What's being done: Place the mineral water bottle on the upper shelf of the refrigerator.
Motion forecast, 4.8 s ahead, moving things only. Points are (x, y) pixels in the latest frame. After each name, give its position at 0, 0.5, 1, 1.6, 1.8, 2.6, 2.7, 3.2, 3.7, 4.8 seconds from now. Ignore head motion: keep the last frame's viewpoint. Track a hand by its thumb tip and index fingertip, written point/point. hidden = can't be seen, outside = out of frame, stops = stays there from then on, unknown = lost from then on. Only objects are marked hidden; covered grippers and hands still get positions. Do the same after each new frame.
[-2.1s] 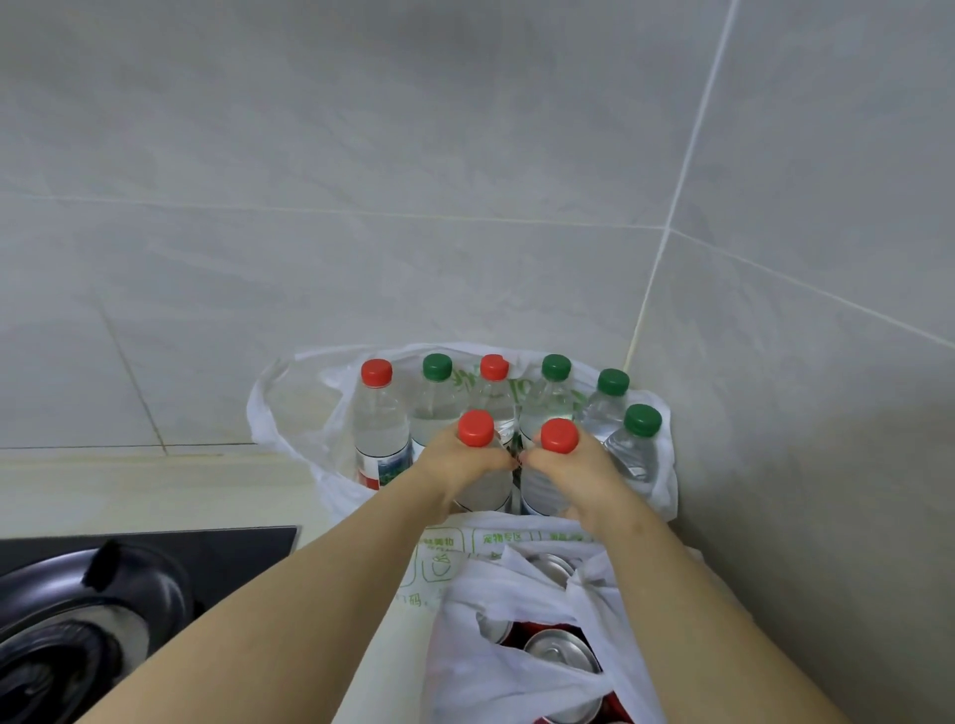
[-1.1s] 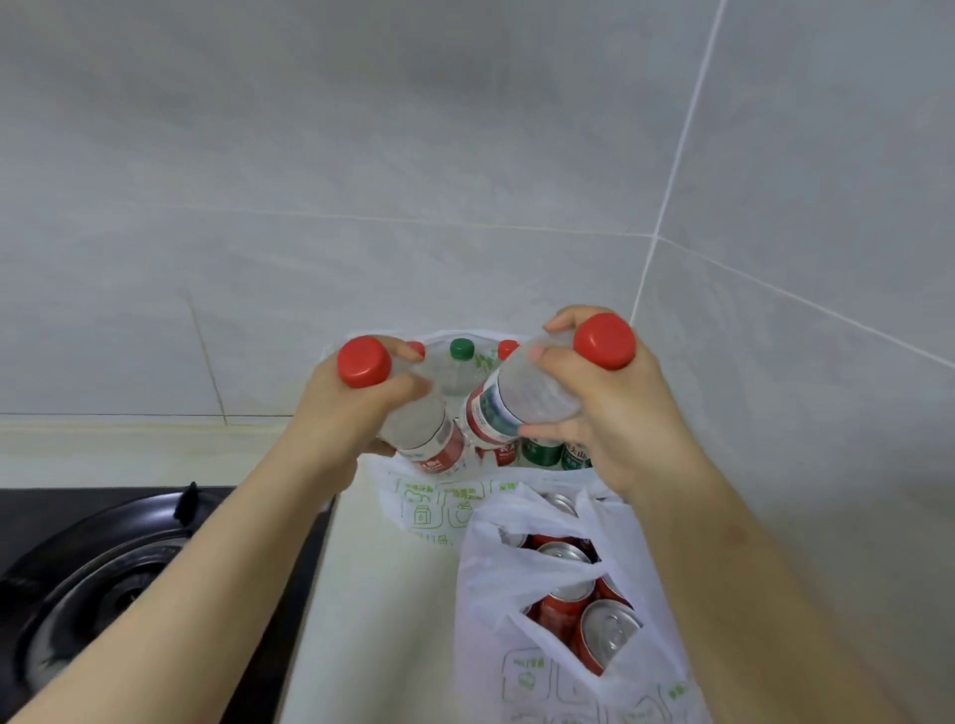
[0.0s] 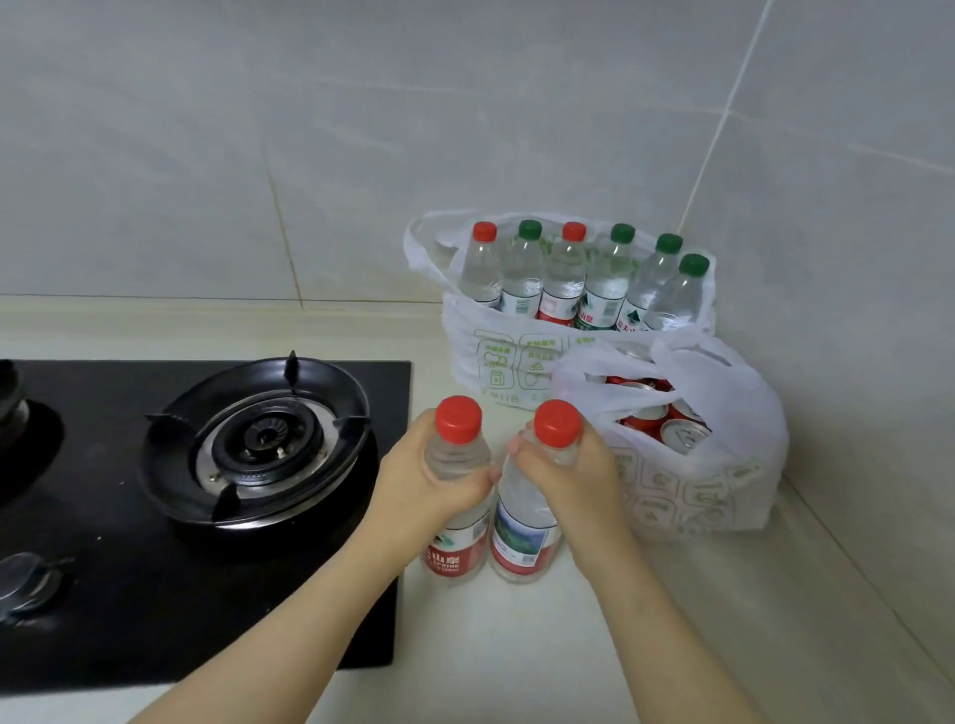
red-capped water bottle with red label: (457, 496) (444, 505) outside hidden hidden hidden hidden hidden hidden hidden
red-capped water bottle with landscape label: (533, 497) (531, 506) outside hidden hidden hidden hidden hidden hidden hidden
left hand: (498, 473)/(478, 434) (485, 486)/(450, 446) outside unknown
right hand: (505, 434)/(524, 427) (508, 433)/(524, 441) outside/(314, 723) unknown

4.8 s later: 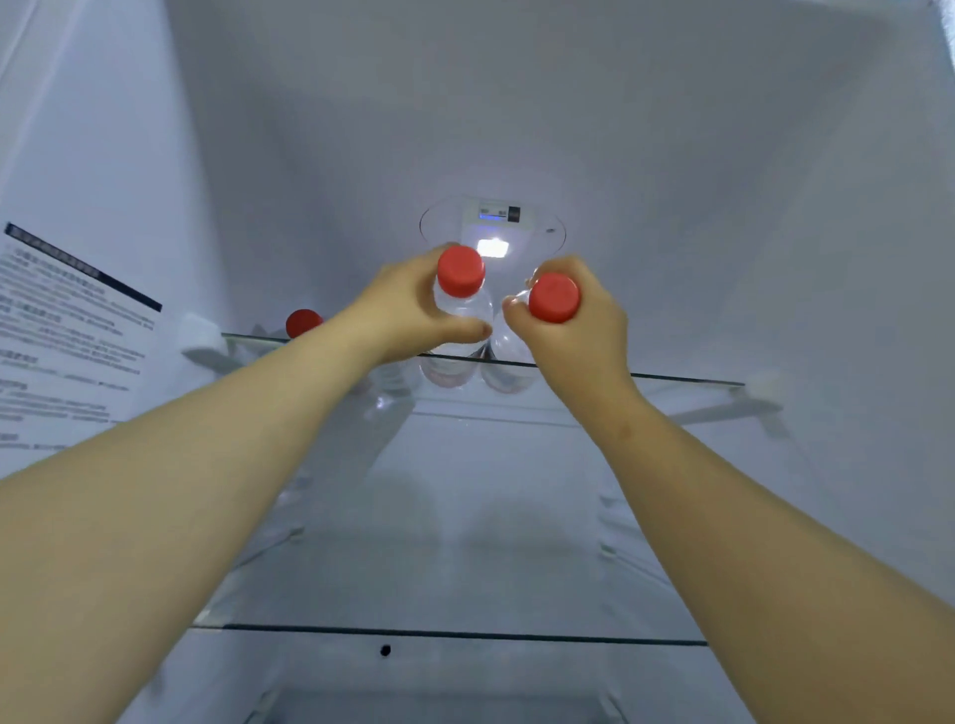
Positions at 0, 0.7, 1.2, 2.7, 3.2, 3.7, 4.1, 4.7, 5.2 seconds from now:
red-capped water bottle with red label: (457, 315) (447, 348) (440, 367) hidden (431, 409) hidden hidden hidden hidden
red-capped water bottle with landscape label: (522, 331) (505, 350) (496, 372) (509, 370) (509, 370) hidden hidden hidden hidden
left hand: (490, 324)/(484, 275) (481, 279)/(469, 313) (467, 322)/(459, 330) (469, 365)/(463, 361) outside unknown
right hand: (509, 300)/(527, 289) (509, 308)/(502, 314) (500, 344)/(490, 345) (496, 384)/(503, 356) outside unknown

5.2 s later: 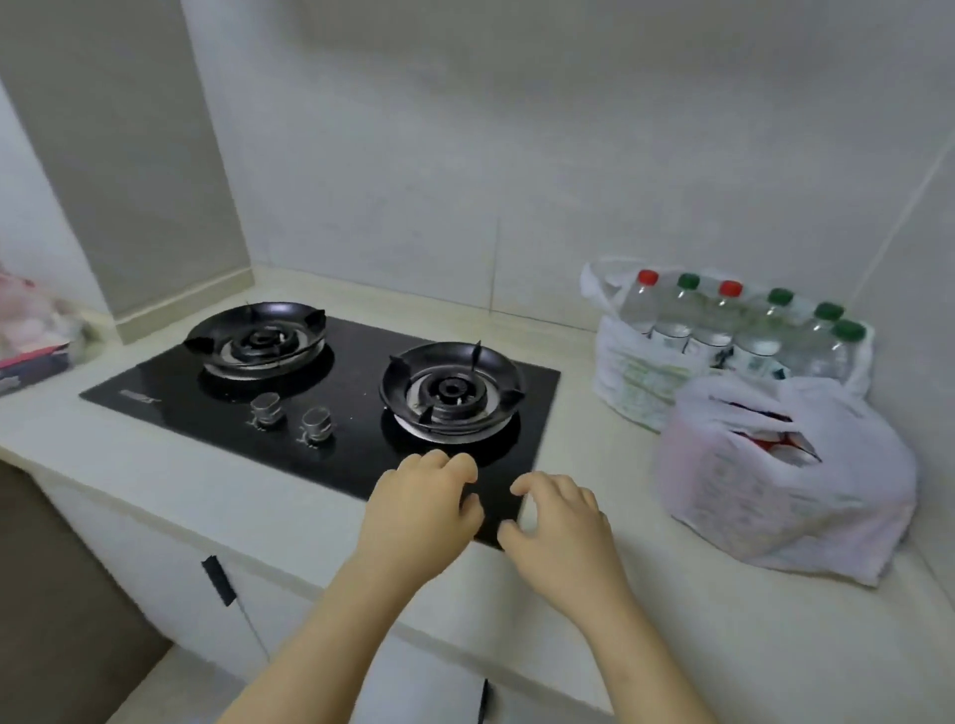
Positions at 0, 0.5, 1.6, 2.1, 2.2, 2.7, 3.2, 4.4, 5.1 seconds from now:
green-capped water bottle: (828, 358) (828, 358) (809, 370) (741, 342) (724, 340) (707, 348) (706, 347) (703, 351) (690, 268)
green-capped water bottle: (806, 340) (806, 340) (806, 340) (806, 340) (806, 340) (795, 351) (790, 357) (768, 358) (786, 272)
left hand: (479, 476)/(479, 455) (624, 377)/(623, 362) (716, 331)/(716, 325) (703, 317)/(702, 307) (701, 317)/(696, 304) (738, 343)/(724, 328) (732, 345)/(724, 334) (731, 348)/(719, 337) (711, 264)/(697, 236)
right hand: (506, 507)/(507, 470) (654, 391)/(661, 364) (819, 338)/(819, 326) (740, 317)/(741, 303) (722, 314)/(724, 301) (800, 309)/(816, 306) (781, 326)/(796, 317) (746, 340)/(755, 337) (786, 244)/(800, 231)

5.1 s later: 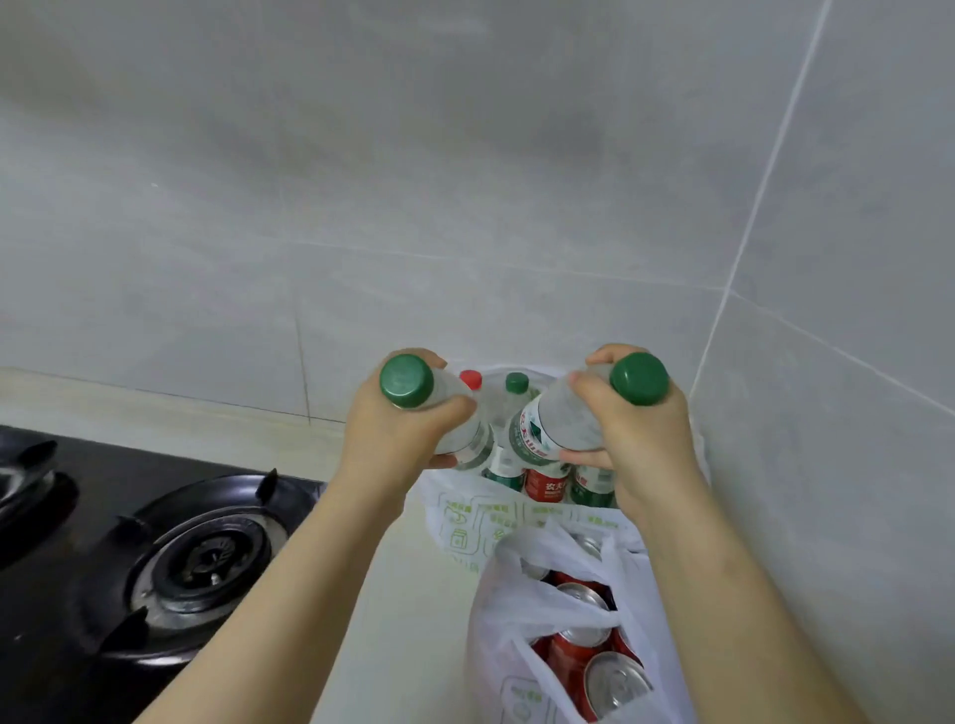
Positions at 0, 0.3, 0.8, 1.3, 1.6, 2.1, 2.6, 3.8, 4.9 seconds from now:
green-capped water bottle: (445, 413) (188, 511) hidden hidden hidden hidden hidden hidden hidden
green-capped water bottle: (575, 413) (302, 496) hidden hidden hidden hidden hidden hidden hidden
left hand: (477, 403)/(453, 367) (227, 495)/(190, 440) unknown
right hand: (571, 372)/(584, 356) (341, 434)/(345, 409) unknown

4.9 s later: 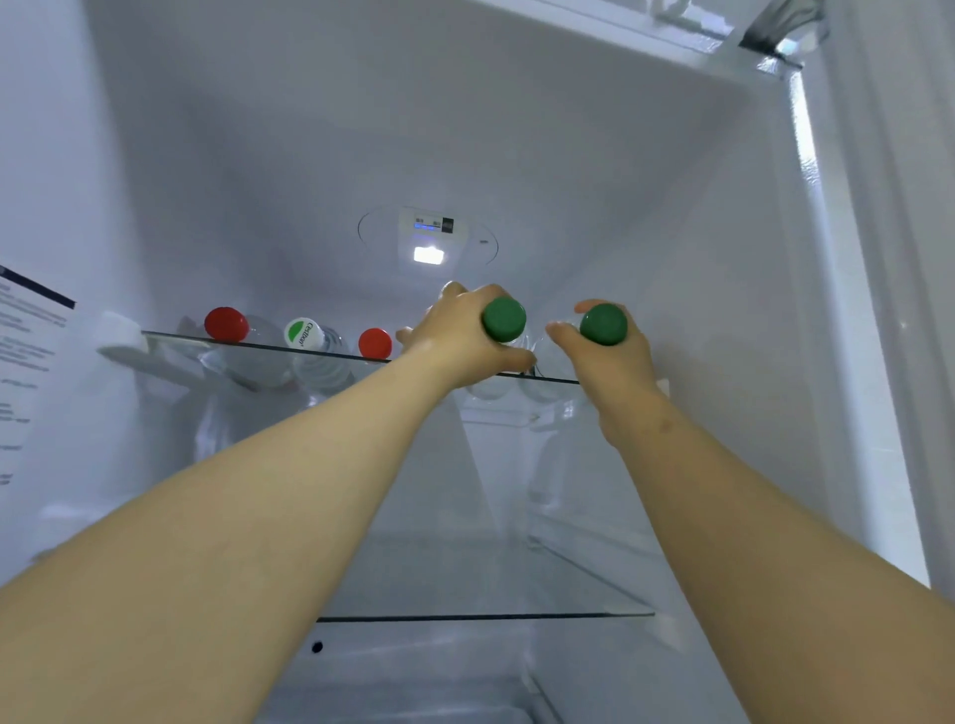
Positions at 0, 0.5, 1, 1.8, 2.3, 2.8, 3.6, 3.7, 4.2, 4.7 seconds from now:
green-capped water bottle: (500, 352) (498, 355) (501, 360) (489, 380) stops
green-capped water bottle: (570, 355) (583, 353) (576, 359) (546, 385) (538, 387) (539, 387) (536, 396) stops
left hand: (539, 354)/(518, 309) (526, 303)/(524, 296) (524, 319)/(521, 322) (505, 350)/(509, 356) (499, 353)/(501, 357) (498, 353)/(501, 365) (472, 345)/(464, 346) (448, 341)/(448, 342) (385, 564)/(387, 544) outside
right hand: (552, 319)/(574, 306) (589, 293)/(596, 302) (605, 312)/(609, 319) (555, 352)/(564, 354) (565, 363)/(554, 368) (560, 362)/(554, 353) (535, 349)/(529, 350) (528, 350)/(522, 347) (475, 582)/(492, 541) outside

